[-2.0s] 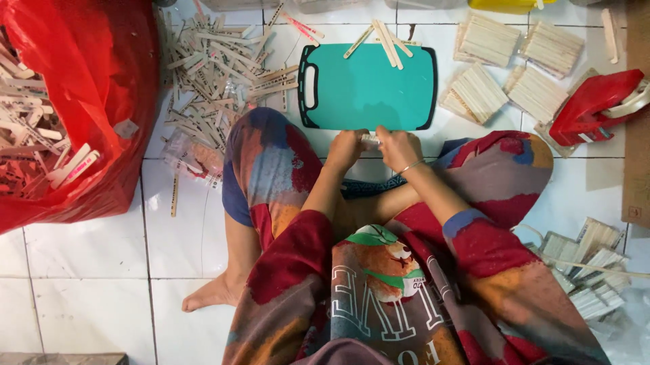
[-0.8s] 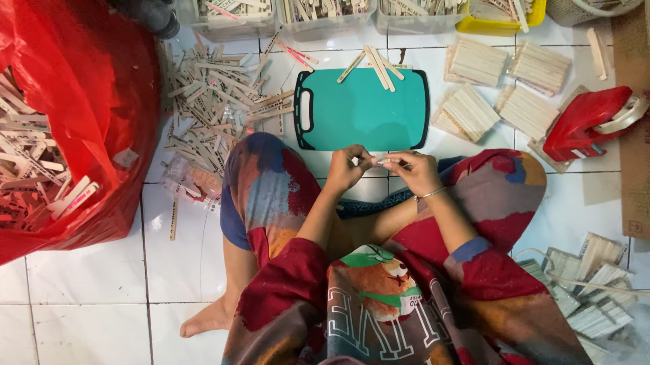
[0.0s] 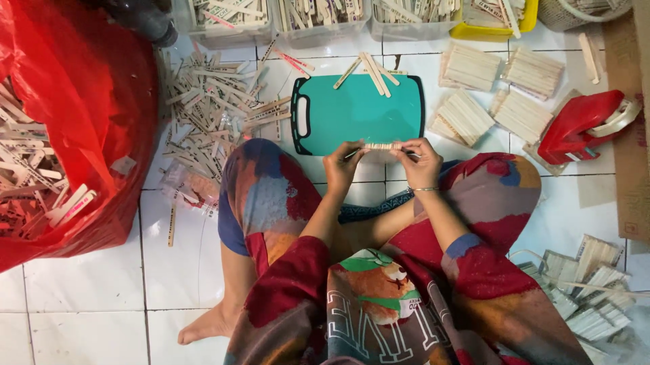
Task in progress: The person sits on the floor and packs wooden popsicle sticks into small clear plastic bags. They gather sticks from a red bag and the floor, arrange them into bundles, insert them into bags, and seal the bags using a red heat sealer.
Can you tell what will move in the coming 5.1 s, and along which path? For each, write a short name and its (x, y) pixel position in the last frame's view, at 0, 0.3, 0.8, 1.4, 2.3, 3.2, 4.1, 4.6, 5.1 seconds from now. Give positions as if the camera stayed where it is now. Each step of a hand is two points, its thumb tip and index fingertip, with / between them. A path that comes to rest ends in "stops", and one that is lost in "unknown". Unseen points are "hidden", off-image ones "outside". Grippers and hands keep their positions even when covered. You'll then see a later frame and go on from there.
left hand: (368, 149)/(362, 146) (369, 151)/(371, 153) (374, 155)/(378, 152) (379, 155)/(379, 150) (383, 153)/(381, 152) (378, 157)/(377, 156) (372, 157)/(371, 160) (376, 153)/(372, 139) (377, 151)/(367, 140)
right hand: (392, 150)/(402, 144) (397, 151)/(400, 148) (401, 156)/(401, 153) (543, 137)/(562, 129) (584, 153)/(583, 160) (435, 160)/(442, 149) (392, 160)/(393, 153) (401, 159)/(419, 142) (391, 155)/(409, 143)

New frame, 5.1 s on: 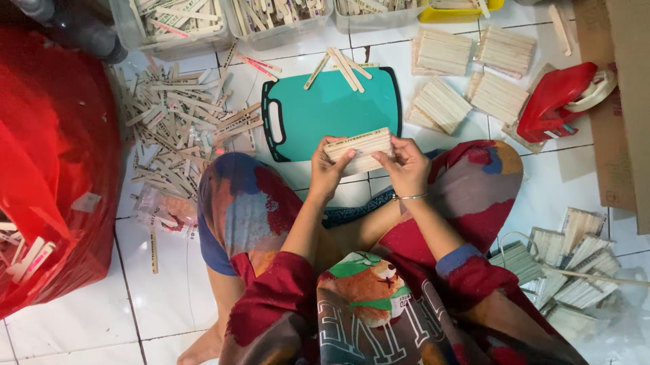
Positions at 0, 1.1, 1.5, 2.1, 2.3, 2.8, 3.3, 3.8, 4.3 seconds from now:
clear packet filled with popsicle sticks: (360, 152) (494, 95) stops
bunch of wooden popsicle sticks: (175, 115) (175, 115) (175, 115) (175, 115) (182, 108) (172, 119) (155, 98) (134, 78) (161, 120)
left hand: (355, 151)/(344, 140) (348, 150)/(346, 144) (275, 153)/(263, 140) (170, 159)/(153, 160) (188, 142)/(156, 138) (211, 152)/(198, 154) (220, 157)/(217, 143) (186, 131)/(126, 123) (205, 140)/(152, 109)
right hand: (370, 154)/(387, 139) (489, 128)/(511, 66) (340, 113)/(333, 87) (201, 90)/(195, 63) (186, 88)/(202, 76) (177, 131)/(179, 93) (174, 114)/(179, 85) (165, 102)/(141, 64) (183, 113)/(186, 108)

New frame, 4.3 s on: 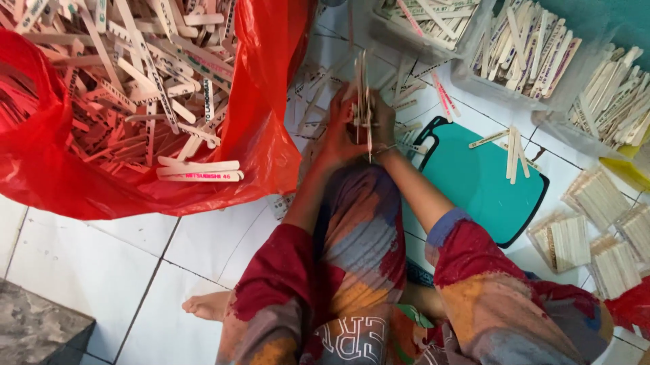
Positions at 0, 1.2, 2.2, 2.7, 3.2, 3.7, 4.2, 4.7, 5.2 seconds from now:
bunch of wooden popsicle sticks: (363, 106) (388, 102) (363, 98) (399, 101) (386, 93) (364, 85) (360, 108) (393, 107) (343, 116)
empty small clear plastic bag: hidden (305, 169) (336, 142) (333, 153) (388, 214) (501, 190) (463, 181) stops
left hand: (381, 147)/(357, 88) (376, 156)/(378, 144) (324, 137)/(320, 134) (300, 163)/(300, 159) (371, 201)/(373, 200) (446, 226)/(445, 215) (435, 216)/(429, 189) (391, 159)/(354, 90) (358, 116)/(343, 94)
right hand: (366, 103)/(364, 96) (400, 121)/(405, 98) (370, 124)/(369, 78) (381, 96)/(409, 67) (385, 73)/(413, 54) (356, 99)/(377, 67) (356, 121)/(369, 105) (360, 119)/(379, 87) (444, 160)/(448, 149)

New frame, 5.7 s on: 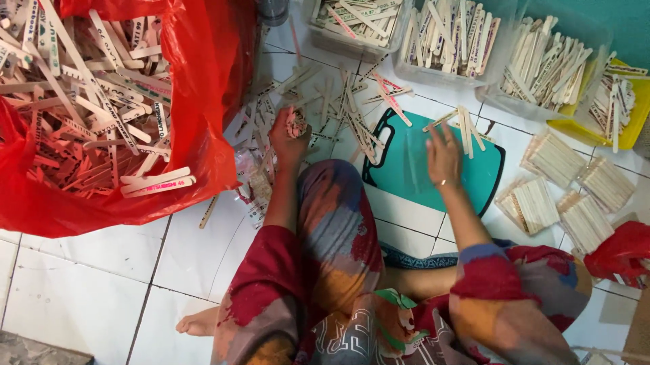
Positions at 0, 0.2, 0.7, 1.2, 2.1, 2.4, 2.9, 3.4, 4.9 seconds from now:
bunch of wooden popsicle sticks: (296, 124) (296, 122) (271, 114) (445, 222) (427, 216) (431, 227) (431, 224) stops
small cluster of a few popsicle sticks: (464, 130) (470, 127) (484, 130) stops
left hand: (307, 125)/(298, 110) (304, 122)/(294, 115) (301, 119)/(283, 111) (458, 230)/(451, 217) (434, 216)/(421, 195) (454, 236)/(438, 221) (453, 229)/(436, 218) (455, 225)/(437, 220) (444, 224)/(435, 220)
right hand: (429, 140)/(428, 124) (435, 128)/(440, 122) (427, 160)/(428, 152) (504, 238)/(488, 207) (447, 226)/(447, 216) (445, 235)/(453, 222) (447, 228)/(453, 217) (441, 226)/(448, 219) (436, 229)/(446, 218)

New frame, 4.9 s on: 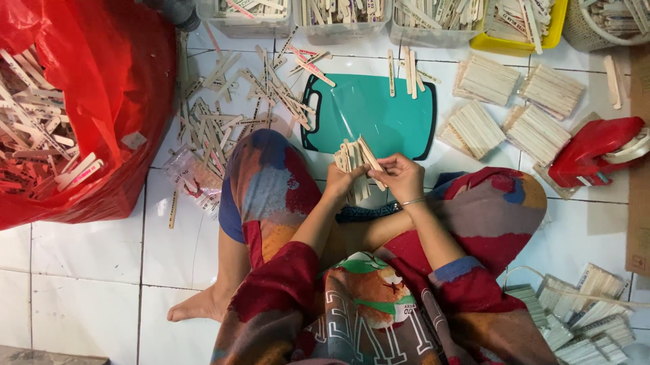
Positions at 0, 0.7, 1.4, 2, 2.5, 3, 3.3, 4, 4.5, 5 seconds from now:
left hand: (369, 164)/(363, 163) (371, 158)/(360, 155) (370, 161)/(362, 152) (372, 156)/(366, 155) (371, 162)/(363, 161) (371, 164)/(362, 161) (372, 164)/(364, 160) (367, 160)/(361, 158) (361, 149)/(362, 154) (373, 160)/(365, 160)
right hand: (368, 173)/(377, 160) (373, 165)/(381, 159) (374, 166)/(381, 159) (368, 169)/(378, 158) (373, 169)/(379, 159) (370, 169)/(382, 154) (372, 166)/(386, 154) (369, 169)/(381, 158) (362, 174)/(380, 158) (370, 167)/(387, 152)

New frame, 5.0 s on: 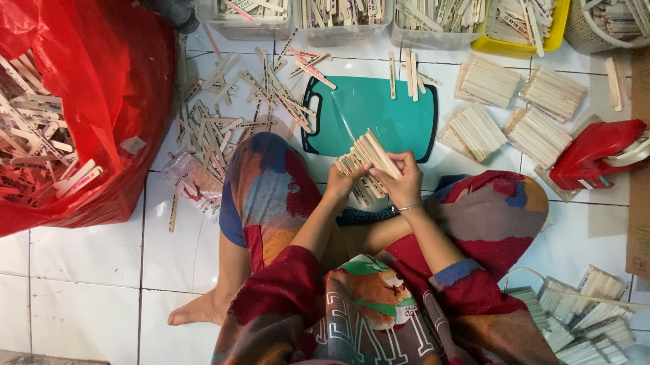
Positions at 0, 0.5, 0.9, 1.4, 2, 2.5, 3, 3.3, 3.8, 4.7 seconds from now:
bunch of wooden popsicle sticks: (370, 161) (370, 162) (375, 159) (369, 161) (377, 156) (380, 155) (364, 136) (299, 77) (326, 82) (391, 122)
left hand: (374, 163)/(366, 163) (372, 163)/(368, 161) (369, 160)/(367, 155) (363, 154)/(359, 167) (369, 161)/(366, 156) (370, 164)/(368, 158) (355, 149)/(348, 142) (287, 92)/(282, 97) (315, 100)/(314, 99) (375, 137)/(373, 131)
right hand: (370, 170)/(388, 154) (370, 170)/(386, 157) (374, 169)/(393, 152) (363, 179)/(385, 156) (369, 169)/(396, 150) (373, 169)/(402, 149) (361, 152)/(391, 126) (291, 96)/(326, 61) (313, 100)/(347, 70) (376, 135)/(412, 113)

